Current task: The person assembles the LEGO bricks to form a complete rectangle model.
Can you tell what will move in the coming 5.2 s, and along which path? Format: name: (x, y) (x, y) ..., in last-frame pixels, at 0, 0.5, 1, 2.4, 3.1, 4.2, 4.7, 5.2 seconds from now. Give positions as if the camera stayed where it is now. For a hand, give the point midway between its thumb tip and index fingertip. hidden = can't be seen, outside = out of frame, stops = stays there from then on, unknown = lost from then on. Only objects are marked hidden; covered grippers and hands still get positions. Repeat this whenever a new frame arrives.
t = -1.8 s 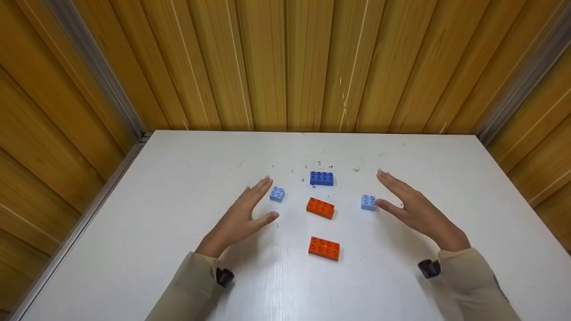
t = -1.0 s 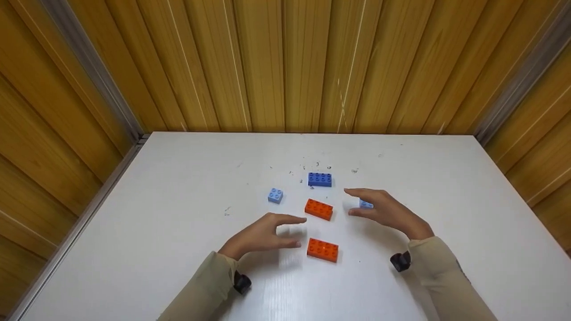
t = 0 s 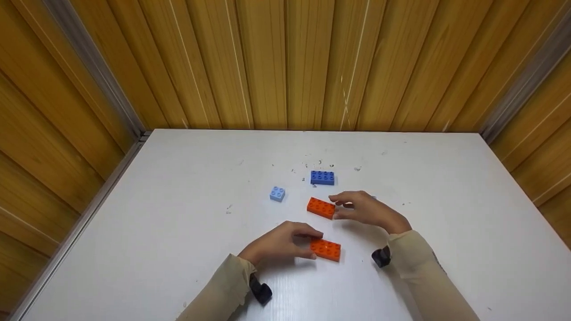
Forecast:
orange 2x4 brick: (326, 250) (326, 250) (325, 250) (320, 249) (318, 248) (315, 245) stops
orange 2x4 brick: (321, 208) (321, 208) (323, 209) (330, 215) (333, 219) (339, 223) (341, 225) (343, 228)
left hand: (325, 249) (325, 252) (325, 253) (320, 251) (317, 250) (315, 247) stops
right hand: (336, 211) (332, 214) (333, 216) (341, 222) (345, 224) (350, 229) (352, 231) (354, 234)

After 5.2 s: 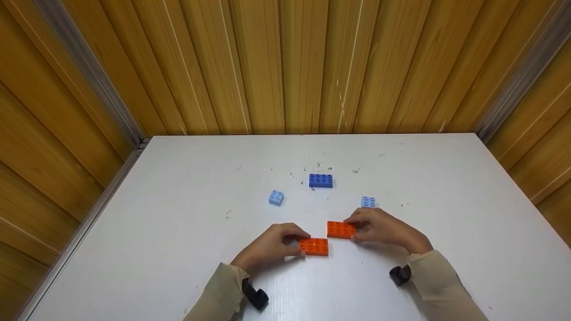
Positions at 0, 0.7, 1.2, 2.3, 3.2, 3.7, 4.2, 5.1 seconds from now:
right hand: (353, 236) (354, 239) (355, 241) (356, 243) (354, 245) (354, 245) (353, 245) (349, 224)

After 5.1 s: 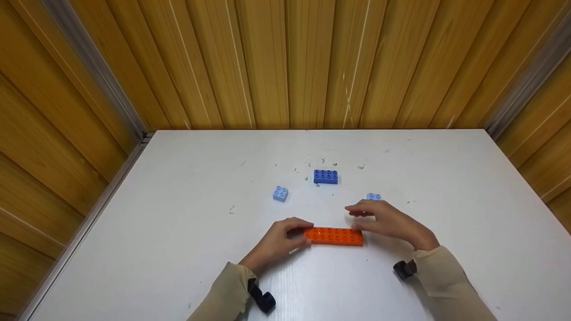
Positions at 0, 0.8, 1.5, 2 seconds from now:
right hand: (354, 221) (347, 196) (342, 185) (339, 179)

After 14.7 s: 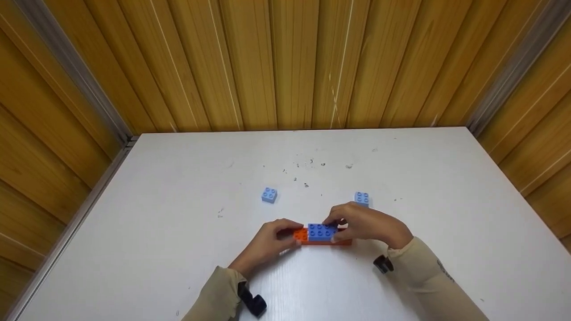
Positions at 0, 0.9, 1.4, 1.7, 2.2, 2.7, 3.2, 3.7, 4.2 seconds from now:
right hand: (333, 238) (327, 237) (327, 237) (327, 237) (327, 237) (331, 231) (341, 217) (353, 207) (361, 202)

